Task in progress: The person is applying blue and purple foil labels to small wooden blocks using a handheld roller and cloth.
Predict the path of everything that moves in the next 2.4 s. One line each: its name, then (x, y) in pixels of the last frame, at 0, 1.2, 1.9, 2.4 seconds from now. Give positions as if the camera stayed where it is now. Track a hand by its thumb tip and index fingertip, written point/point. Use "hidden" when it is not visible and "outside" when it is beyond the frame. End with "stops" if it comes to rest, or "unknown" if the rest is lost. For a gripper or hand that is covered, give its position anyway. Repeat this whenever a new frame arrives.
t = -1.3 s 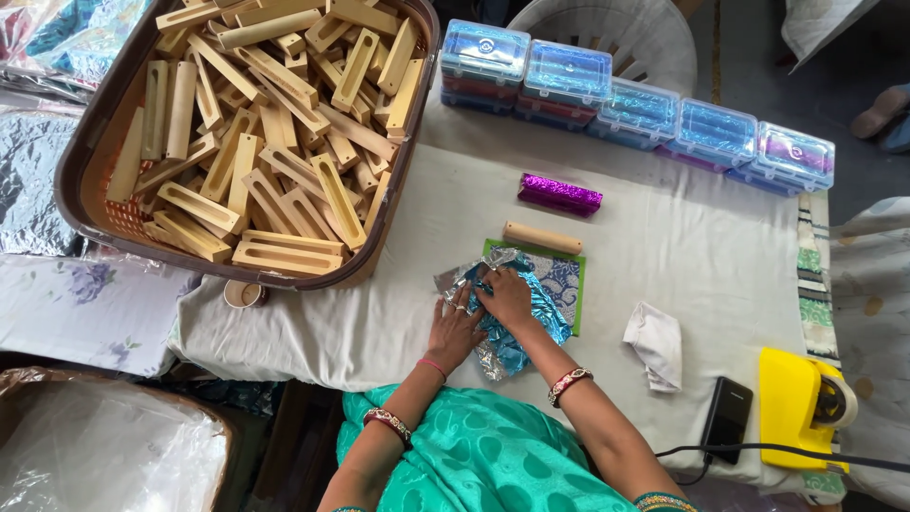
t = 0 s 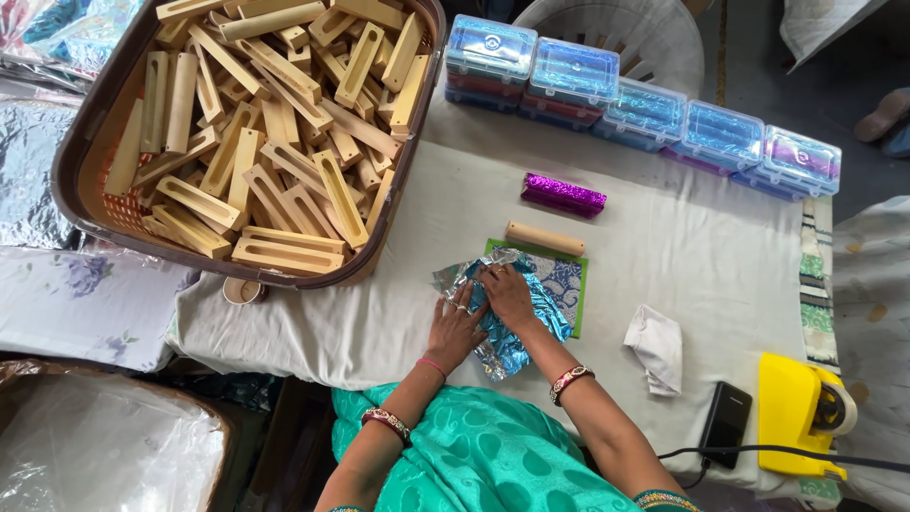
right hand: (483, 284)/(479, 275) (531, 283)/(529, 267) (571, 320)/(586, 302) (534, 305)/(538, 283)

